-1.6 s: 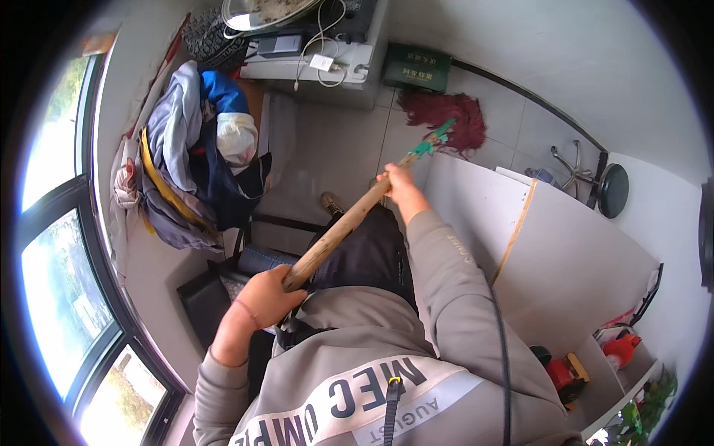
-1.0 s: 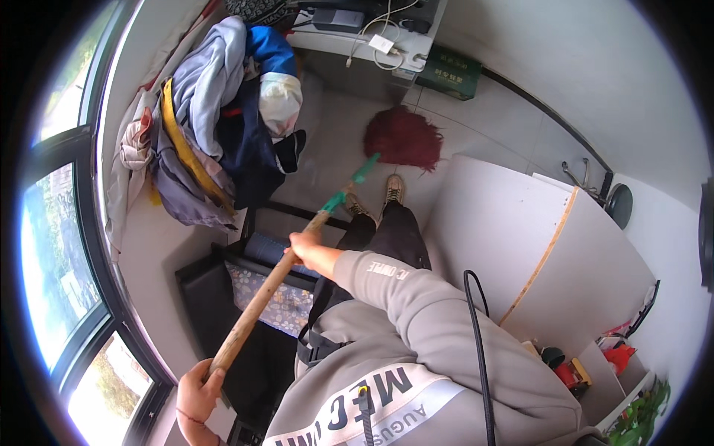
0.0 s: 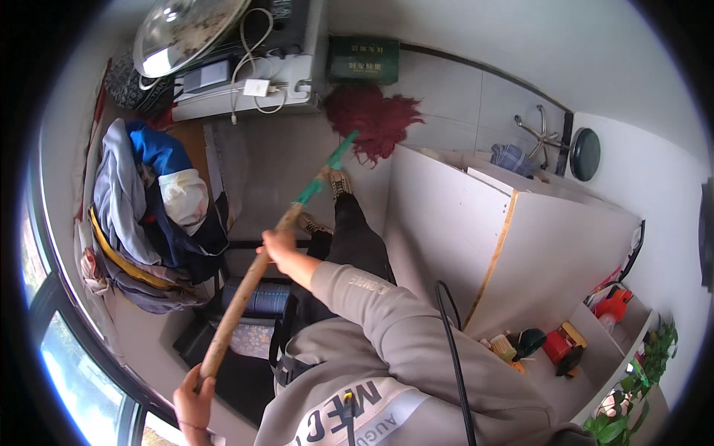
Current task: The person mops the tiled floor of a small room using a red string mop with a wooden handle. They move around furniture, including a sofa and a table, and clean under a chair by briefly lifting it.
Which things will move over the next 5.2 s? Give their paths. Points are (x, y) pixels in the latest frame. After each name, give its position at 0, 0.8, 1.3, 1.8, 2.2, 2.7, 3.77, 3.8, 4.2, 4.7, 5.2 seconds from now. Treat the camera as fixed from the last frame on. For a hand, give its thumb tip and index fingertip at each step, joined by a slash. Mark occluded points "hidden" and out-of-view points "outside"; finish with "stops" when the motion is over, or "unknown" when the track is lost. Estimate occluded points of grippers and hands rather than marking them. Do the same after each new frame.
red string mop with wooden handle: (295, 212) (441, 123) (437, 138) (394, 145) (422, 137) (376, 169) (268, 312) (268, 311) (274, 326) (309, 369) (344, 409)
left hand: (210, 385)/(201, 371) (290, 202)/(281, 199) (328, 242)/(319, 239) (240, 321)/(223, 304) (326, 217)/(315, 184) (262, 318)/(244, 293) (306, 421)/(296, 420) (313, 419)/(300, 418) (320, 441)/(312, 428) outside outside
right hand: (265, 232)/(267, 236) (418, 118)/(415, 127) (408, 143)/(411, 151) (352, 152)/(351, 157) (419, 127)/(416, 128) (344, 181)/(344, 186) (274, 293)/(276, 296) (273, 294)/(275, 296) (274, 319)/(278, 319) (299, 332)/(302, 331) (331, 356)/(331, 357)

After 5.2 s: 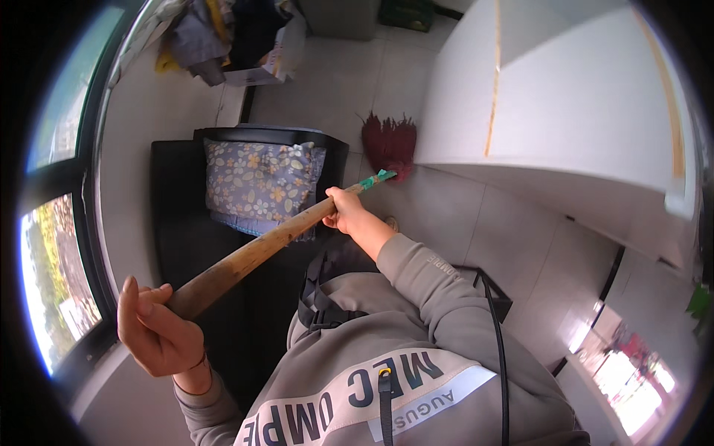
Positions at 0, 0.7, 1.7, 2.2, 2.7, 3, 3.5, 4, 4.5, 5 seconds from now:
red string mop with wooden handle: (324, 209) (429, 259) (512, 295) (389, 262) (239, 251) (207, 241) (250, 102) (353, 67) (331, 120) (353, 90)
left hand: (139, 303)/(123, 280) (375, 284)/(370, 276) (436, 299)/(439, 286) (245, 253)/(247, 248) (99, 298)/(94, 286) (85, 301)/(78, 284) (110, 214)/(110, 189) (314, 170)/(304, 159) (270, 247)/(271, 248) (325, 156)/(319, 161)
right hand: (328, 188)/(327, 197) (434, 240)/(434, 238) (530, 284)/(529, 285) (403, 249)/(395, 249) (259, 226)/(255, 232) (232, 214)/(223, 222) (277, 98)/(269, 106) (348, 94)/(350, 97) (327, 148)/(343, 146) (357, 95)/(361, 97)

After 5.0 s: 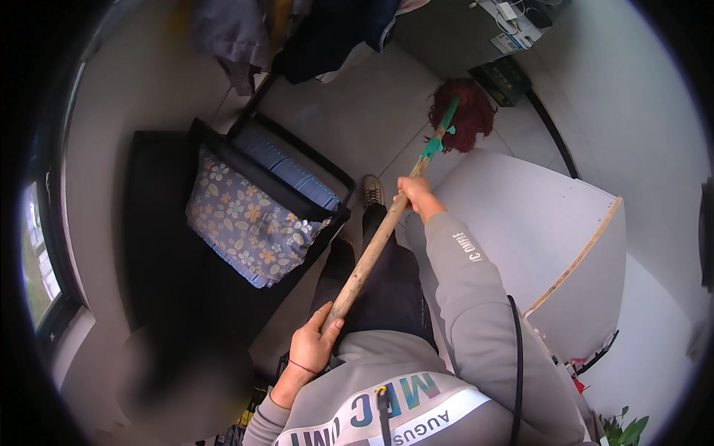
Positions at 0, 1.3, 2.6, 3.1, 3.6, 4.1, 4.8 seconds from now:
red string mop with wooden handle: (399, 205) (360, 265) (276, 222) (249, 243) (180, 368) (242, 218) (241, 271)
left hand: (340, 322)/(330, 306) (229, 380)/(223, 367) outside outside unknown
right hand: (398, 184)/(400, 185) (343, 248)/(344, 250) (283, 159)/(284, 162) (255, 185)/(259, 189) (204, 256)/(212, 268) (254, 159)/(257, 160) (280, 192)/(279, 194)

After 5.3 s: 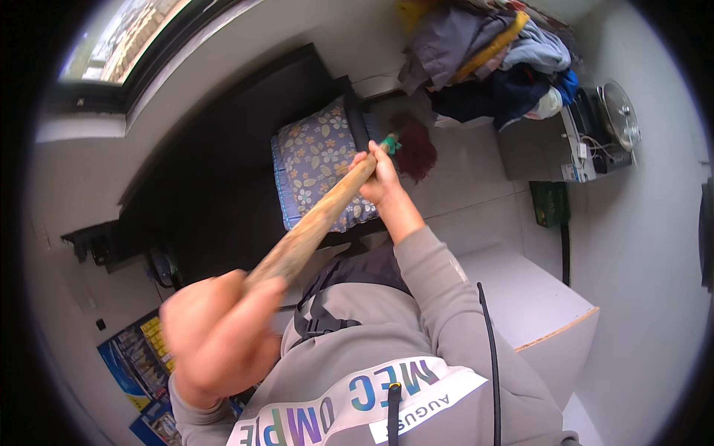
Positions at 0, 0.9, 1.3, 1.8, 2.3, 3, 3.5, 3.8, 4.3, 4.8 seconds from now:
red string mop with wooden handle: (360, 173) (407, 197) (429, 179) (434, 241) (322, 298) (357, 304) (314, 323) (273, 344) (307, 372) (311, 402)
left hand: (253, 310)/(271, 279) (289, 109)/(320, 111) (351, 221)/(367, 207) (356, 289)/(364, 275) (230, 340)/(231, 330) (262, 345)/(266, 329) (230, 362)/(232, 355) (183, 395)/(186, 392) (233, 440)/(231, 430) outside
right hand: (371, 144)/(364, 154) (392, 180)/(385, 179) (425, 155)/(419, 156) (447, 218)/(446, 219) (343, 269)/(340, 270) (378, 278)/(377, 278) (330, 301)/(329, 303) (281, 323)/(280, 331) (317, 341)/(317, 343) (318, 369)/(320, 369)

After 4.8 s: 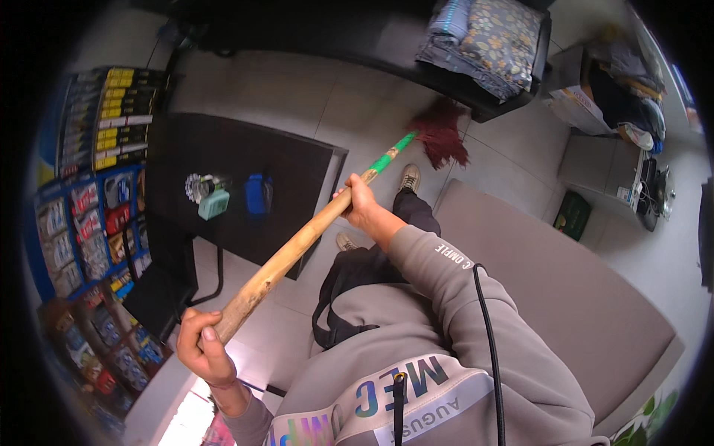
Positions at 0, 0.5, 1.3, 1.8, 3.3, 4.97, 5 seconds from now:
red string mop with wooden handle: (339, 204) (282, 316) (320, 353) (292, 387) (245, 418) (213, 418) (214, 415)
left hand: (211, 329)/(214, 318) (222, 422)/(218, 409) (282, 425)/(282, 418) (273, 438)/(264, 428) (228, 443)/(231, 443) (221, 429)/(224, 431) (221, 425)/(225, 427)
right hand: (346, 180)/(344, 184) (301, 273)/(305, 279) (339, 308)/(344, 309) (312, 337)/(316, 338) (264, 395)/(266, 397) (220, 414)/(220, 412) (220, 413)/(221, 411)

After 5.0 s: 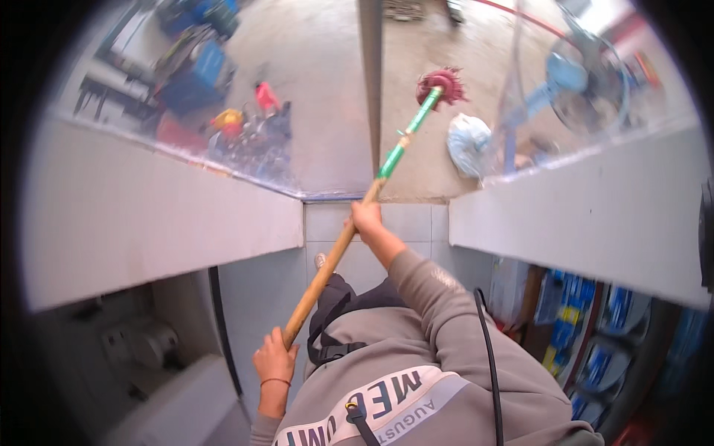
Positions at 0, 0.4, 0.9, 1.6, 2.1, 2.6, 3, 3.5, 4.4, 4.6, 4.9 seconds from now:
red string mop with wooden handle: (374, 192) (379, 203) (379, 222) (377, 274) (394, 232) (397, 309) (398, 325) (341, 419) outside outside outside
left hand: (293, 346)/(278, 331) (334, 369)/(328, 366) (342, 382)/(337, 382) (330, 404)/(327, 398) (358, 380)/(354, 377) (360, 418)/(350, 419) (360, 424)/(358, 426) outside outside outside outside
right hand: (353, 204)/(357, 208) (367, 207)/(369, 214) (367, 235)/(371, 237) (376, 249)/(376, 252) (386, 199)/(390, 202) (408, 259)/(410, 262) (407, 251)/(408, 254) (383, 349)/(377, 338) outside outside outside

